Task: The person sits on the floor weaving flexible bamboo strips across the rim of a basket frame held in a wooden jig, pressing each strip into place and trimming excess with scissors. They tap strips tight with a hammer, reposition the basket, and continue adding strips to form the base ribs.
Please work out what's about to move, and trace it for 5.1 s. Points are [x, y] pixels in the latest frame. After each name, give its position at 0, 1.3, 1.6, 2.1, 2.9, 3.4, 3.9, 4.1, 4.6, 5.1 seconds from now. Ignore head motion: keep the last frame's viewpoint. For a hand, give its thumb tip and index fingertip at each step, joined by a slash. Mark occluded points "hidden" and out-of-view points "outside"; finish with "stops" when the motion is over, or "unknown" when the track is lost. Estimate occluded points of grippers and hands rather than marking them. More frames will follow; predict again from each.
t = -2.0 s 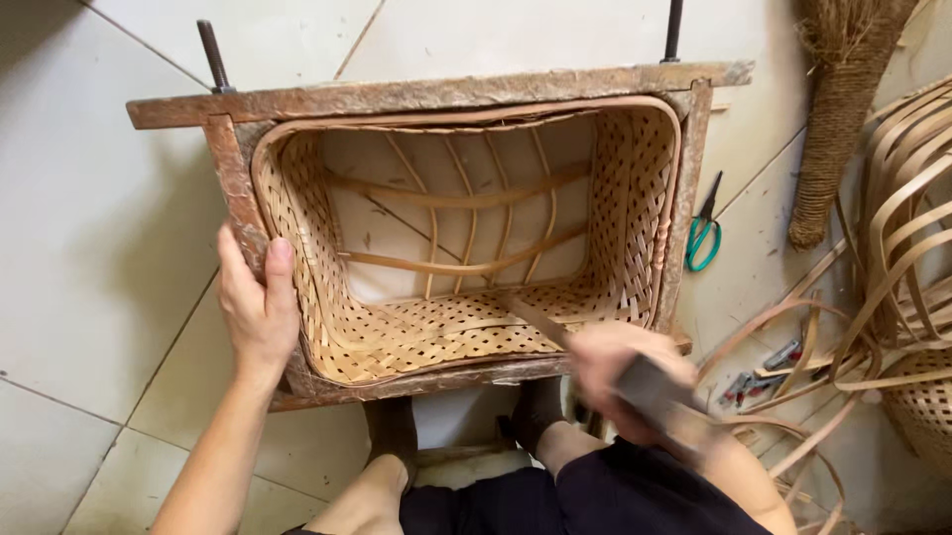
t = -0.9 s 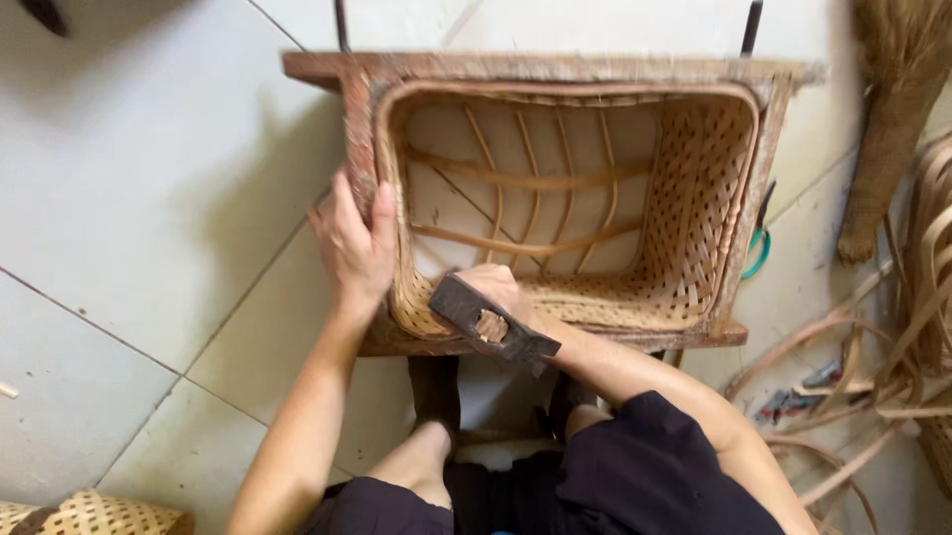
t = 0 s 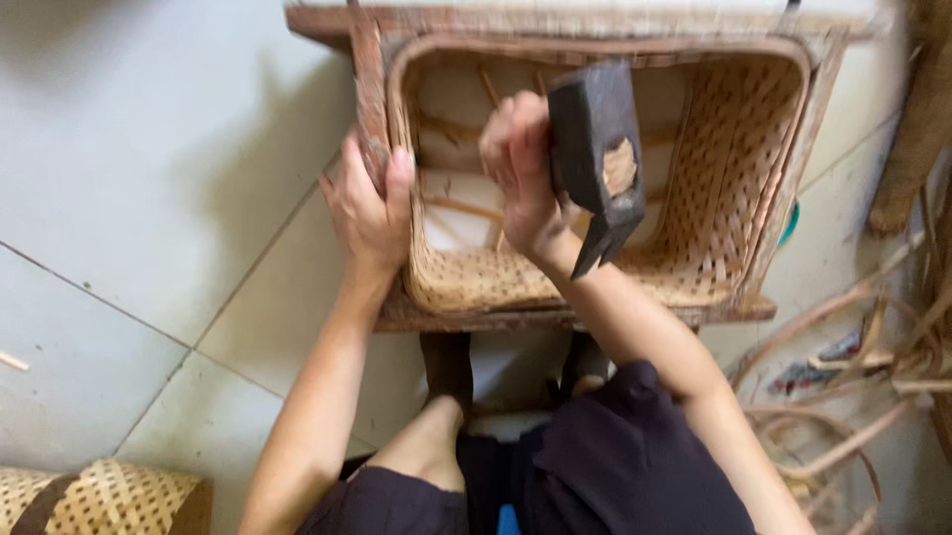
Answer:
reddish wooden jig with woven basket: [592, 175] [544, 186] [572, 192] [534, 194] [535, 147] [553, 127] [254, 178] [100, 228] [117, 213] [129, 205]
claw hammer with wooden handle: [583, 166] [864, 230] stops
left hand: [399, 155]/[360, 120] [355, 203]/[346, 147] [350, 204]/[346, 161] [272, 215]/[264, 192] [304, 171]/[308, 152] outside outside [397, 91]/outside [361, 113]/[348, 8] [380, 125]/[350, 34]
right hand: [511, 122]/[497, 153] [764, 171]/[763, 160] [738, 184]/[733, 164] [837, 184]/[848, 140] [703, 147]/[712, 108] [751, 172]/[713, 170] [533, 186]/[516, 159] [438, 266]/[417, 223] [695, 168]/[709, 146] [689, 174]/[712, 149]

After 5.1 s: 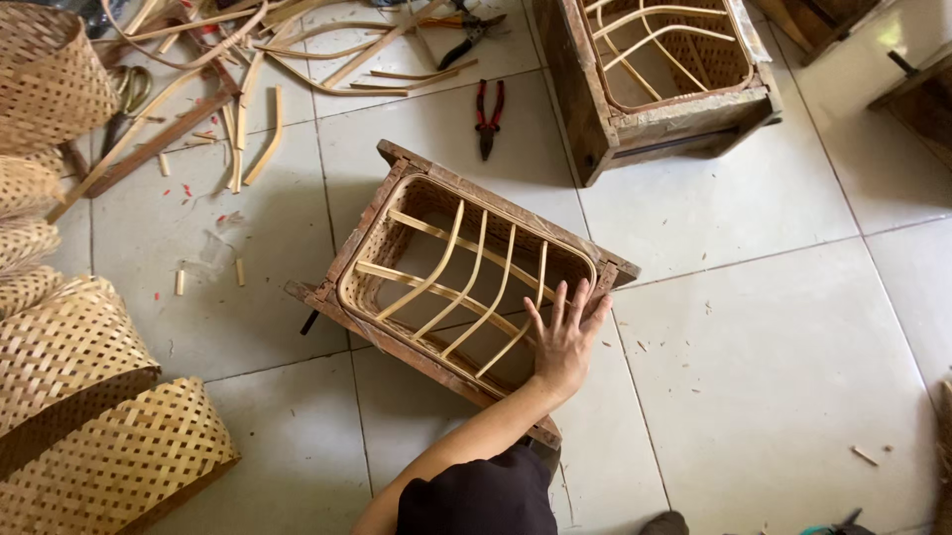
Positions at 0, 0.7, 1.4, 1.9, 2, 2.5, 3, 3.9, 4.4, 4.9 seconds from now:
reddish wooden jig with woven basket: [464, 290] [422, 302] [398, 234] [409, 205] stops
claw hammer with wooden handle: [851, 529] [851, 529] outside outside outside outside outside outside outside outside
pale wooden jig with ribbed basket: [922, 107] [922, 107] [922, 107] [922, 107] [922, 107] [923, 179] [943, 223] [803, 334] [690, 281] [723, 293]
left hand: [577, 335]/[610, 293] [540, 401]/[537, 409] [425, 290]/[425, 253] [608, 345]/[647, 286] [604, 351]/[646, 293] [602, 353]/[645, 299] [631, 345]/[658, 290] [786, 513]/[785, 450] [604, 359]/[636, 322] [691, 427]/[725, 406]
right hand: [749, 508]/[772, 501] outside outside outside outside outside [909, 391]/[898, 404] outside outside [798, 515]/[844, 494]

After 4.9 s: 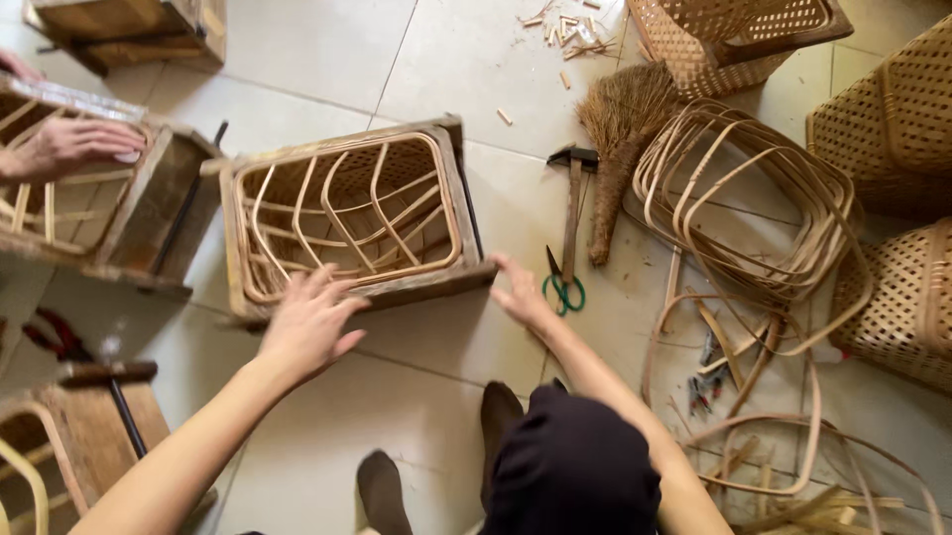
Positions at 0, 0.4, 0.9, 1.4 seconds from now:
pale wooden jig with ribbed basket: [350, 220] [363, 275] [394, 278] [439, 308]
left hand: [358, 337]/[359, 301] [458, 350]/[444, 326] [460, 337]/[461, 329] [483, 406]/[485, 393]
right hand: [489, 287]/[487, 249] [488, 432]/[471, 412] [698, 464]/[690, 454] [427, 400]/[409, 373]

